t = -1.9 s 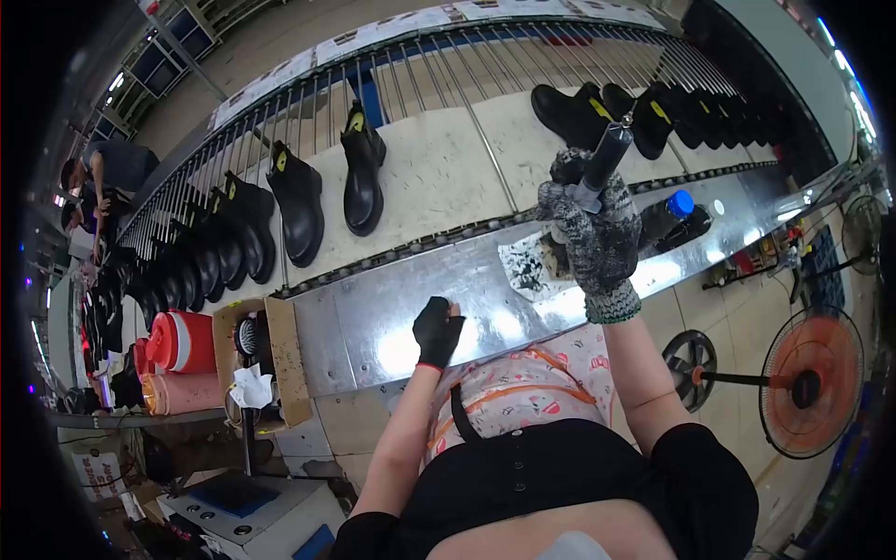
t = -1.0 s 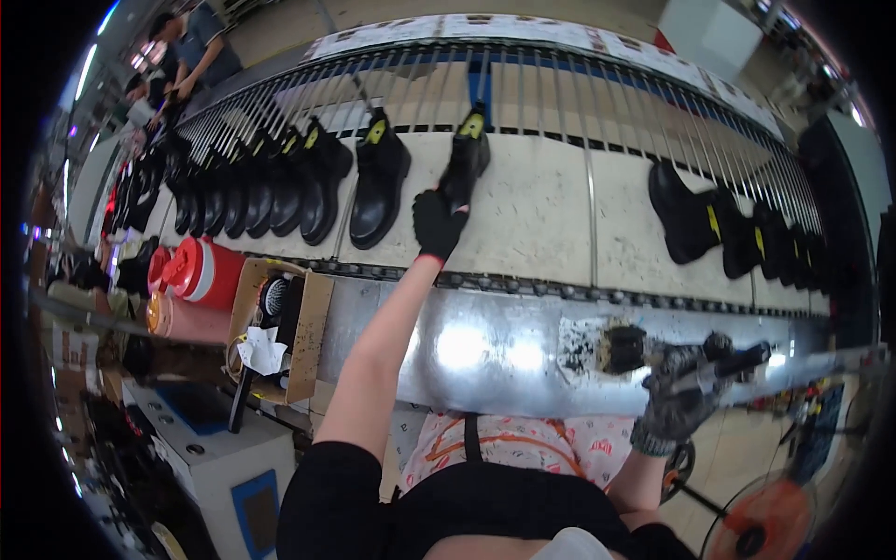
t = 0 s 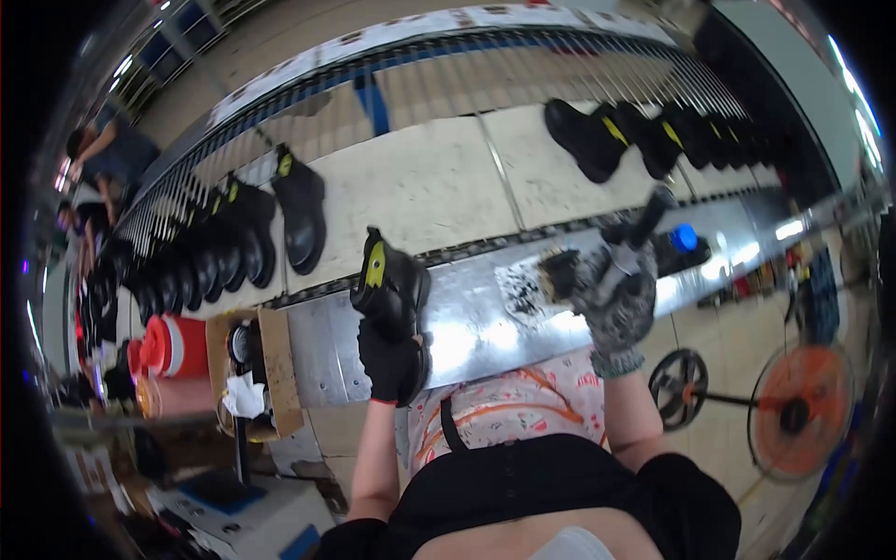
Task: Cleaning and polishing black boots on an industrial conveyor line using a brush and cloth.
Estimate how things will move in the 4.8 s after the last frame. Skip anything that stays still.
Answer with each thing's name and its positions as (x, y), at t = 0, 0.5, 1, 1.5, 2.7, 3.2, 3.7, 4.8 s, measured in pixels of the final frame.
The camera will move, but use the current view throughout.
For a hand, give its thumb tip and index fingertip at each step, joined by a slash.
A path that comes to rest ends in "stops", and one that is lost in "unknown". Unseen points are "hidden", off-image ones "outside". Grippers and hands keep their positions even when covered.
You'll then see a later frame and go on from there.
black ankle boot with yellow insert: (393, 301) (437, 324) (438, 326) (441, 326) (418, 372) (340, 360) (368, 342) (362, 350)
syringe-like black polish applicator: (637, 235) (652, 241) (677, 258) (674, 262) (576, 330) (566, 333) (484, 293) (467, 294)
left hand: (423, 336)/(388, 312) (428, 341)/(396, 316) (426, 338)/(392, 312) (430, 337)/(397, 321) (353, 234)/(390, 277) (317, 288)/(372, 328) (332, 283)/(393, 327) (328, 284)/(392, 326)
right hand: (636, 257)/(606, 231) (641, 271)/(622, 231) (675, 287)/(632, 242) (661, 291)/(627, 256) (571, 344)/(580, 320) (571, 351)/(575, 346) (517, 361)/(499, 317) (501, 379)/(488, 319)

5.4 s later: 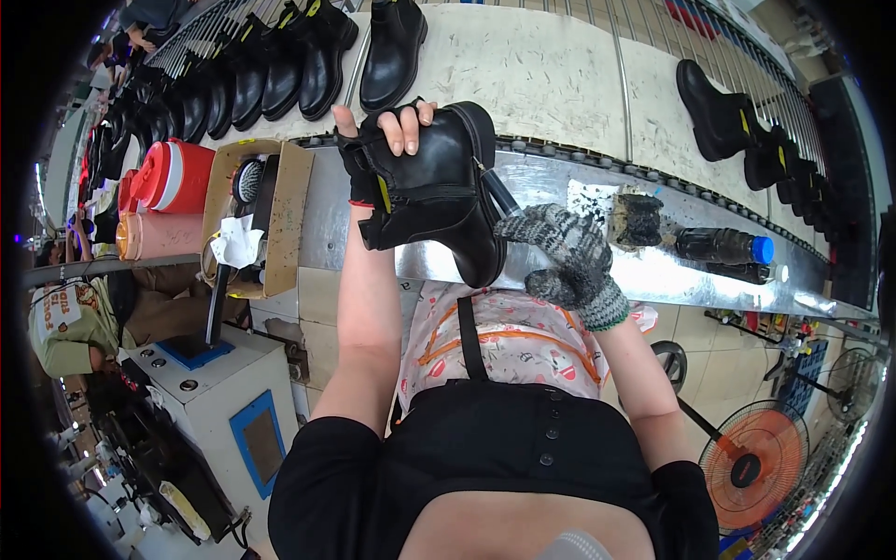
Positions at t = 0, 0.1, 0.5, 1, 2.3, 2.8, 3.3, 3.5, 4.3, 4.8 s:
black ankle boot with yellow insert: (441, 189) (435, 189) (430, 187) (432, 183) (461, 178) (473, 212) (496, 242) (501, 248) (510, 254) (518, 250)
syringe-like black polish applicator: (503, 197) (497, 201) (492, 212) (516, 238) (579, 249) (586, 245) (583, 250) (580, 255) (571, 290) (589, 312)
left hand: (332, 111)/(388, 158) (326, 113)/(381, 157) (321, 115)/(376, 153) (326, 105)/(380, 137) (396, 98)/(394, 97) (431, 194)/(374, 178) (468, 270)/(419, 237) (476, 284)/(431, 232) (496, 312)/(493, 273) (508, 294)/(508, 268)
right hand: (511, 284)/(506, 228) (507, 285)/(499, 229) (510, 282)/(497, 239) (540, 294)/(530, 261) (599, 255)/(587, 245) (598, 252)/(584, 246) (606, 249)/(578, 248) (599, 258)/(575, 256) (588, 318)/(575, 303) (597, 377)/(594, 341)

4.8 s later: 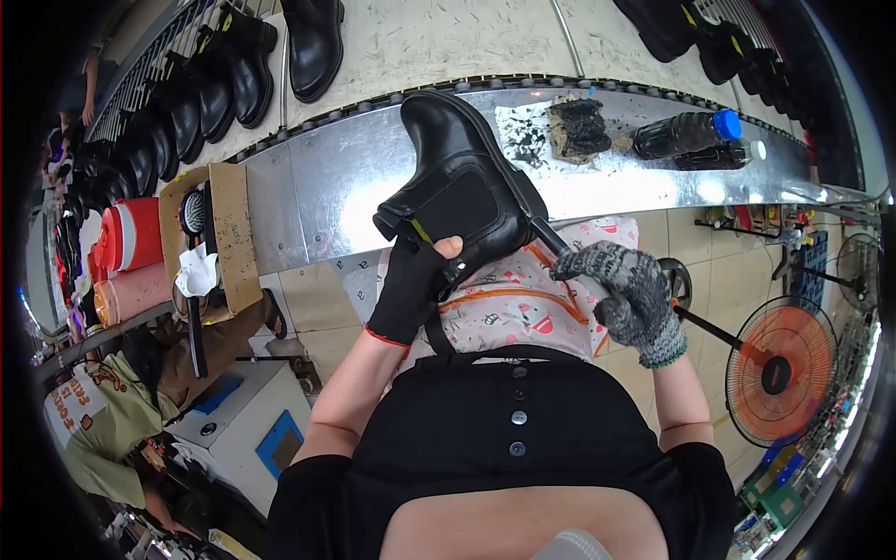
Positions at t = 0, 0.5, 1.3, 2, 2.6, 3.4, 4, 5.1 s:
black ankle boot with yellow insert: (459, 193) (461, 175) (427, 121) (432, 47) (442, 5) stops
syringe-like black polish applicator: (552, 239) (562, 240) (586, 183) (578, 181) (582, 181) (592, 180) (479, 127) (529, 129)
left hand: (456, 242)/(454, 215) (430, 212)/(454, 209) (363, 165)/(422, 143) (406, 65)/(421, 63) (427, 47)/(379, 26) (457, 138)/(435, 105) (458, 136)/(436, 105) (449, 136)/(430, 103)
right hand: (580, 311)/(565, 270) (578, 341)/(575, 283) (580, 208)/(587, 187) (560, 188)/(564, 183) (557, 190)/(565, 185) (568, 189)/(566, 191) (467, 151)/(472, 150) (495, 135)/(495, 139)

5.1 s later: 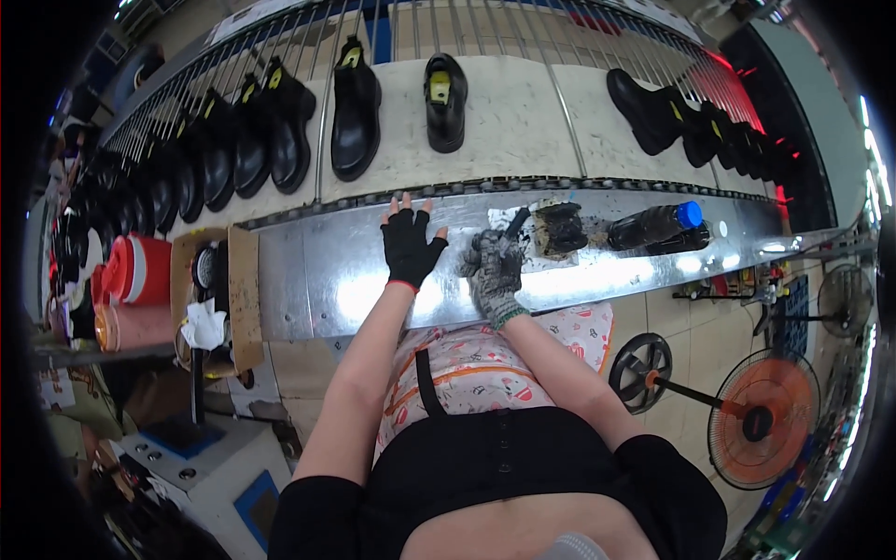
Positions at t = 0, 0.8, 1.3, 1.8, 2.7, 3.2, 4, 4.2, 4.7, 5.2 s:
syringe-like black polish applicator: (512, 230) (458, 216) (404, 230) (471, 219) (465, 215) (464, 215) (478, 213) (471, 216) (470, 217) (476, 224)
left hand: (441, 234)/(426, 202) (432, 241)/(422, 207) (425, 237)/(415, 208) (431, 242)/(416, 210) (432, 241)/(415, 211) (432, 241)/(416, 211) (440, 240)/(424, 209) (438, 242)/(421, 211) (426, 209)/(401, 179) (391, 111)/(361, 113)
right hand: (482, 235)/(482, 239) (436, 234)/(440, 229) (403, 250)/(400, 240) (451, 229)/(452, 238) (452, 225)/(458, 227) (452, 227)/(456, 226) (460, 231)/(463, 231) (457, 229)/(459, 229) (459, 231)/(460, 230) (462, 238)/(465, 235)

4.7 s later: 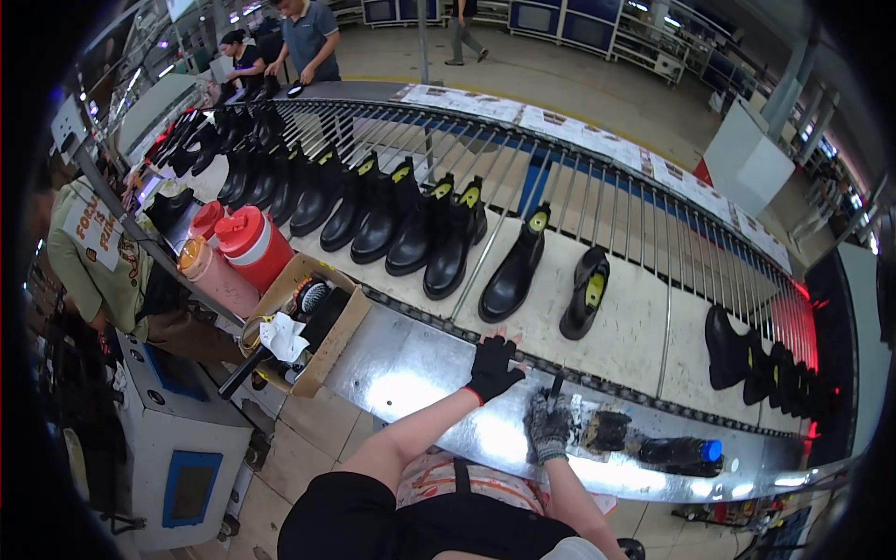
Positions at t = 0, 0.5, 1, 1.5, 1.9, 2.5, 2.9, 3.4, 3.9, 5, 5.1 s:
black ankle boot with yellow insert: (515, 269) (525, 258) (512, 323) (493, 387) (495, 387) (532, 410) (541, 432) (541, 434) (543, 435) (477, 370) (475, 366)
syringe-like black polish applicator: (554, 391) (553, 396) (552, 389) (552, 405) (581, 471) (585, 473) (597, 464) (585, 439) (583, 437) (522, 396) (519, 395)
left hand: (523, 367)/(518, 333) (536, 271)/(511, 257) (514, 328)/(490, 303) (475, 357)/(476, 340) (510, 288)/(524, 321) (438, 365)/(500, 379) (454, 416)/(503, 421) (453, 416)/(504, 428) (453, 413)/(504, 430) (385, 303)/(445, 338) (382, 298)/(440, 331)
right hand: (540, 398)/(541, 397) (537, 403)/(540, 400) (531, 397)/(531, 401) (539, 413)/(551, 403) (567, 478)/(591, 463) (565, 487)/(598, 471) (593, 487)/(600, 472) (565, 514)/(585, 464) (559, 523)/(587, 465) (519, 455)/(521, 419) (519, 450)/(519, 420)

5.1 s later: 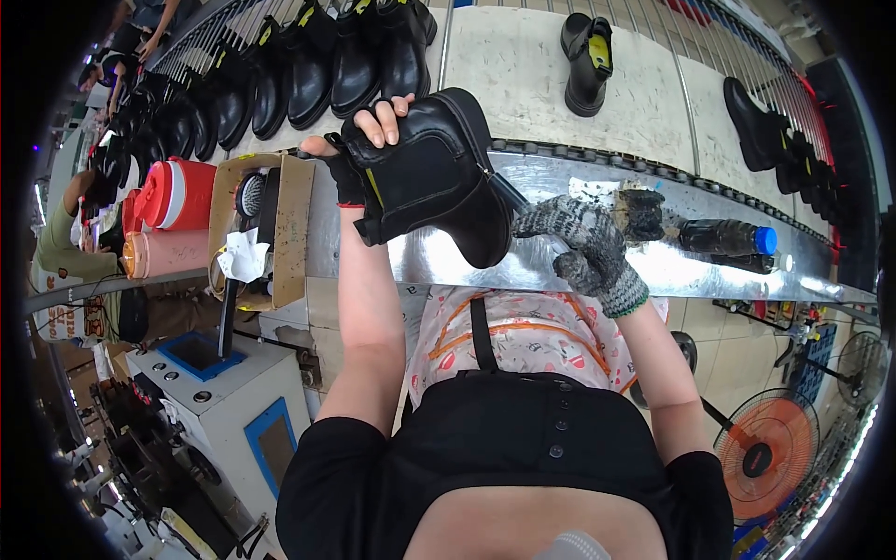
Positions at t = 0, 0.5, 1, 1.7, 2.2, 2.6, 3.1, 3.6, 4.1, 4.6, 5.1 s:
black ankle boot with yellow insert: (433, 175) (422, 171) (421, 170) (430, 171) (451, 175) (483, 205) (497, 220) (493, 223) (497, 224) (508, 219) (507, 213)
syringe-like black polish applicator: (511, 193) (519, 215) (529, 226) (548, 238) (579, 225) (585, 216) (577, 223) (548, 242) (565, 271) (583, 288) (591, 290)
left hand: (291, 153)/(375, 152) (295, 141)/(357, 134) (289, 128)/(354, 122) (350, 108)/(363, 102) (382, 135)/(359, 126) (449, 210)/(391, 196) (479, 254)/(429, 235) (465, 293)/(444, 251) (484, 300)/(473, 264) (508, 288)/(489, 262) (493, 266)/(495, 243)
right hand: (536, 267)/(523, 227) (548, 261)/(533, 244) (561, 248)/(539, 245) (593, 224)/(554, 237) (623, 215)/(583, 225) (592, 220)/(585, 210) (584, 227)/(572, 221) (566, 263)/(549, 252) (591, 290)/(575, 278) (601, 326)/(590, 314) (602, 368)/(594, 322)

